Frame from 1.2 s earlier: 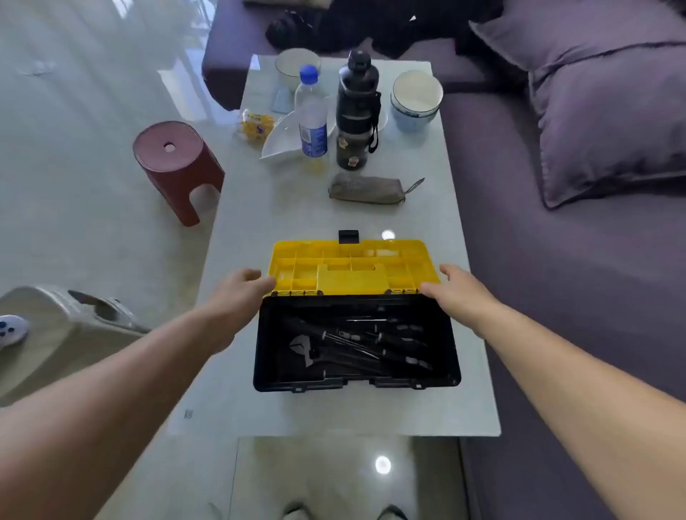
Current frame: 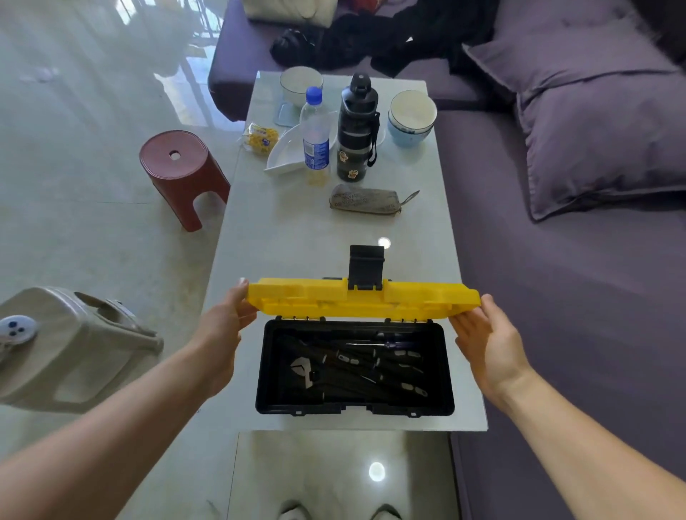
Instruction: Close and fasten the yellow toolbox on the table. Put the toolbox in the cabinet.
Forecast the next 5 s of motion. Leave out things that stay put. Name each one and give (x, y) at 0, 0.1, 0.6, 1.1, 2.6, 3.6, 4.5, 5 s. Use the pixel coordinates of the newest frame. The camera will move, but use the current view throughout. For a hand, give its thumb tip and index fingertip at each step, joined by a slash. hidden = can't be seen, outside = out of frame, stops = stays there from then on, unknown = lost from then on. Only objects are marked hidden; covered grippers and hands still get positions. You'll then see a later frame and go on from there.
yellow and black toolbox: (357, 345) (358, 352) (356, 366) (356, 338) (368, 337) hidden hidden hidden
left hand: (248, 283)/(265, 294) (248, 306)/(262, 307) (304, 395)/(270, 346) (333, 373)/(328, 284) (350, 325)/(367, 310) unknown
right hand: (482, 293)/(442, 290) (479, 304)/(439, 306) (407, 406)/(445, 333) (413, 376)/(439, 361) (362, 362)/(353, 363) unknown

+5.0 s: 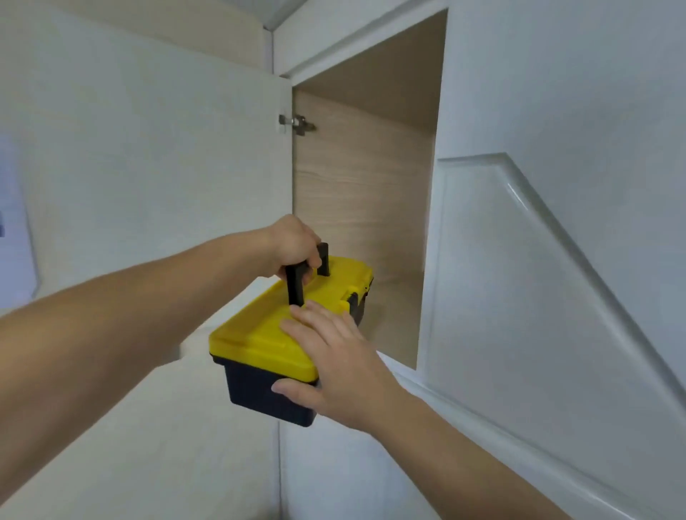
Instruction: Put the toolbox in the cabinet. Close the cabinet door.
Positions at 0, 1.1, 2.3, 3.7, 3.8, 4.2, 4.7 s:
yellow and black toolbox: (294, 332) (390, 283) (377, 271) (347, 271) (347, 271) (347, 271) hidden
white cabinet door: (171, 182) (171, 182) (171, 182) (34, 163) (19, 151) (39, 95) (308, 173)
left hand: (315, 265)/(324, 250) (407, 253)/(408, 254) (332, 284)/(333, 276) (86, 274)/(83, 262) (84, 284)/(86, 268) (242, 327)/(230, 296) (400, 329)/(391, 286)
right hand: (273, 380)/(282, 319) (380, 289)/(389, 268) (357, 293)/(357, 269) (83, 225)/(60, 197) (93, 225)/(71, 198) (210, 230)/(207, 214) (413, 249)/(402, 223)

